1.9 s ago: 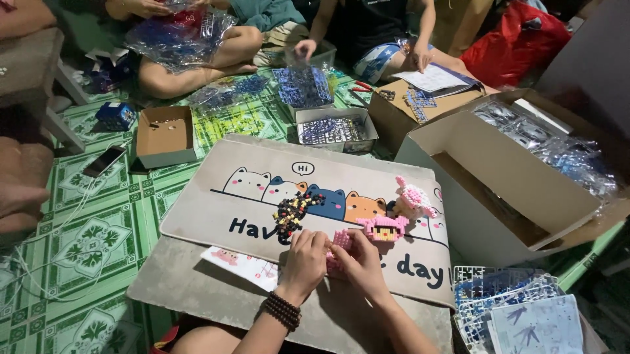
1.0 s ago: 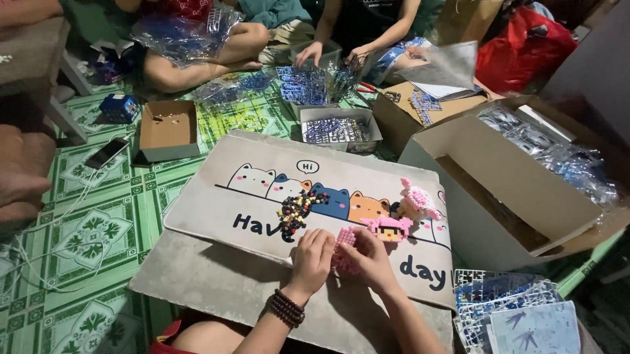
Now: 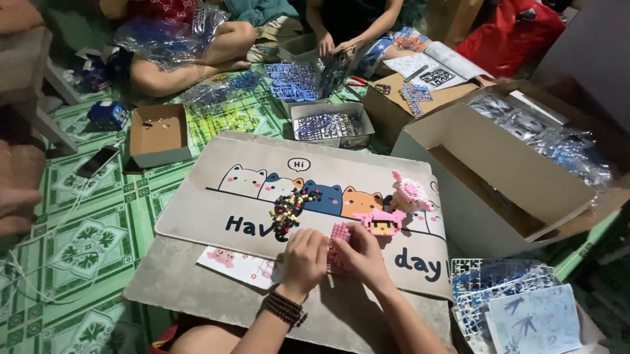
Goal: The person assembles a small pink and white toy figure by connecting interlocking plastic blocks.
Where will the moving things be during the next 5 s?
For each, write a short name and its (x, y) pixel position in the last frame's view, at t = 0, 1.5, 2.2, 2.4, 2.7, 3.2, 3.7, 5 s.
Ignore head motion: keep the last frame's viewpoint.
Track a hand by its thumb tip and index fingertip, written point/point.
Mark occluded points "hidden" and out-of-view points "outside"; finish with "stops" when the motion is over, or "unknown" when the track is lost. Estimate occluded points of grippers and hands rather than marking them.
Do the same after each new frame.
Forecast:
partly built pink block piece: (340, 233) (331, 242) (334, 239) (333, 241) (329, 247) (322, 232) (326, 234) (329, 235)
left hand: (326, 238)/(324, 244) (324, 231)/(325, 246) (328, 234)/(329, 237) (329, 235)/(327, 239) (315, 231)/(315, 233) (314, 228)/(316, 226) (325, 235)/(323, 230) (320, 228)/(324, 231)
right hand: (339, 243)/(340, 228) (336, 241)/(332, 244) (333, 242)/(332, 242) (334, 244)/(332, 244) (329, 252)/(327, 253) (328, 241)/(327, 226) (324, 242)/(322, 242) (341, 237)/(340, 239)

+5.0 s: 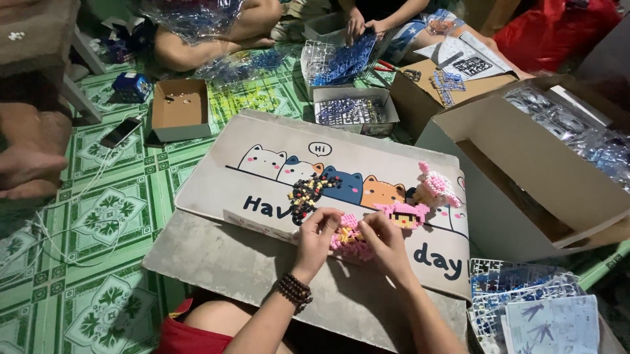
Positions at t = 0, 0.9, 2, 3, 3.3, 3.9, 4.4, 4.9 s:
left hand: (340, 214)/(344, 217) (348, 222)/(349, 232) (342, 218)/(347, 224) (349, 225)/(347, 231) (357, 233)/(356, 241) (336, 225)/(346, 218) (344, 228)/(355, 218) (344, 222)/(350, 218)

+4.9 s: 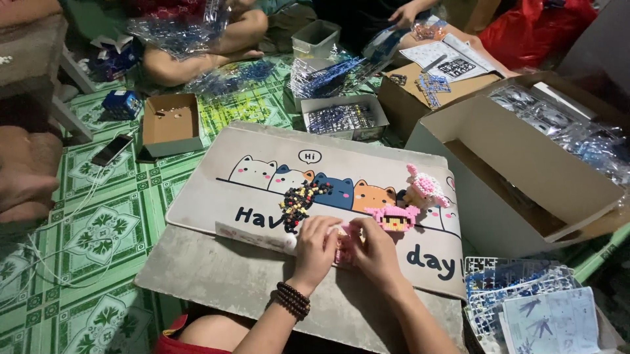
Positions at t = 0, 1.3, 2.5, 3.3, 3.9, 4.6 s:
left hand: (336, 229)/(342, 224) (340, 229)/(337, 236) (339, 230)/(337, 240) (334, 234)/(341, 235) (347, 234)/(347, 235) (336, 241)/(342, 242)
right hand: (352, 238)/(351, 225) (345, 241)/(345, 239) (351, 234)/(346, 227) (357, 233)/(353, 224) (355, 234)/(353, 226) (354, 234)/(351, 242)

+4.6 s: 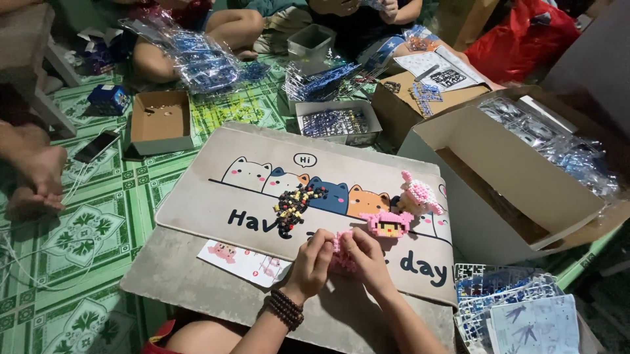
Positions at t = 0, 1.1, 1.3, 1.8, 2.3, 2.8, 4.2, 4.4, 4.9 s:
left hand: (328, 246)/(334, 247) (333, 243)/(327, 256) (334, 242)/(329, 256) (317, 231)/(326, 241) (324, 225)/(328, 247) (325, 229)/(327, 247) (319, 234)/(326, 239) (325, 238)/(326, 238) (326, 237)/(326, 239)
right hand: (346, 238)/(342, 246) (346, 240)/(340, 248) (347, 242)/(340, 247) (333, 248)/(332, 261) (337, 245)/(330, 253) (344, 241)/(331, 246) (339, 246)/(331, 245) stops

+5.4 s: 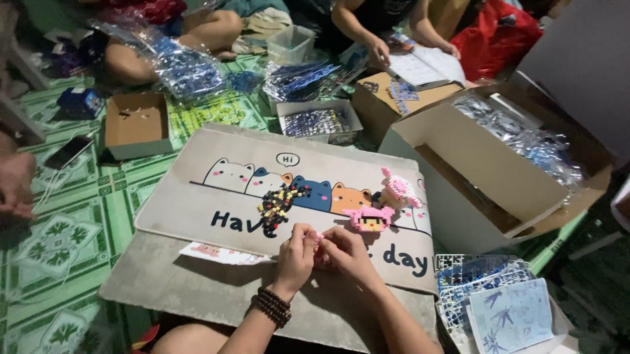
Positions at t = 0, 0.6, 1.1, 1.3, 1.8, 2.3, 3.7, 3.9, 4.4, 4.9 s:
left hand: (311, 234)/(314, 236) (303, 229)/(307, 237) (313, 230)/(314, 236) (311, 228)/(314, 237) (324, 233)/(320, 240) (317, 231)/(320, 238) (316, 237)/(320, 235) (317, 237)/(321, 236) (316, 239)/(318, 228) (307, 233)/(317, 236)

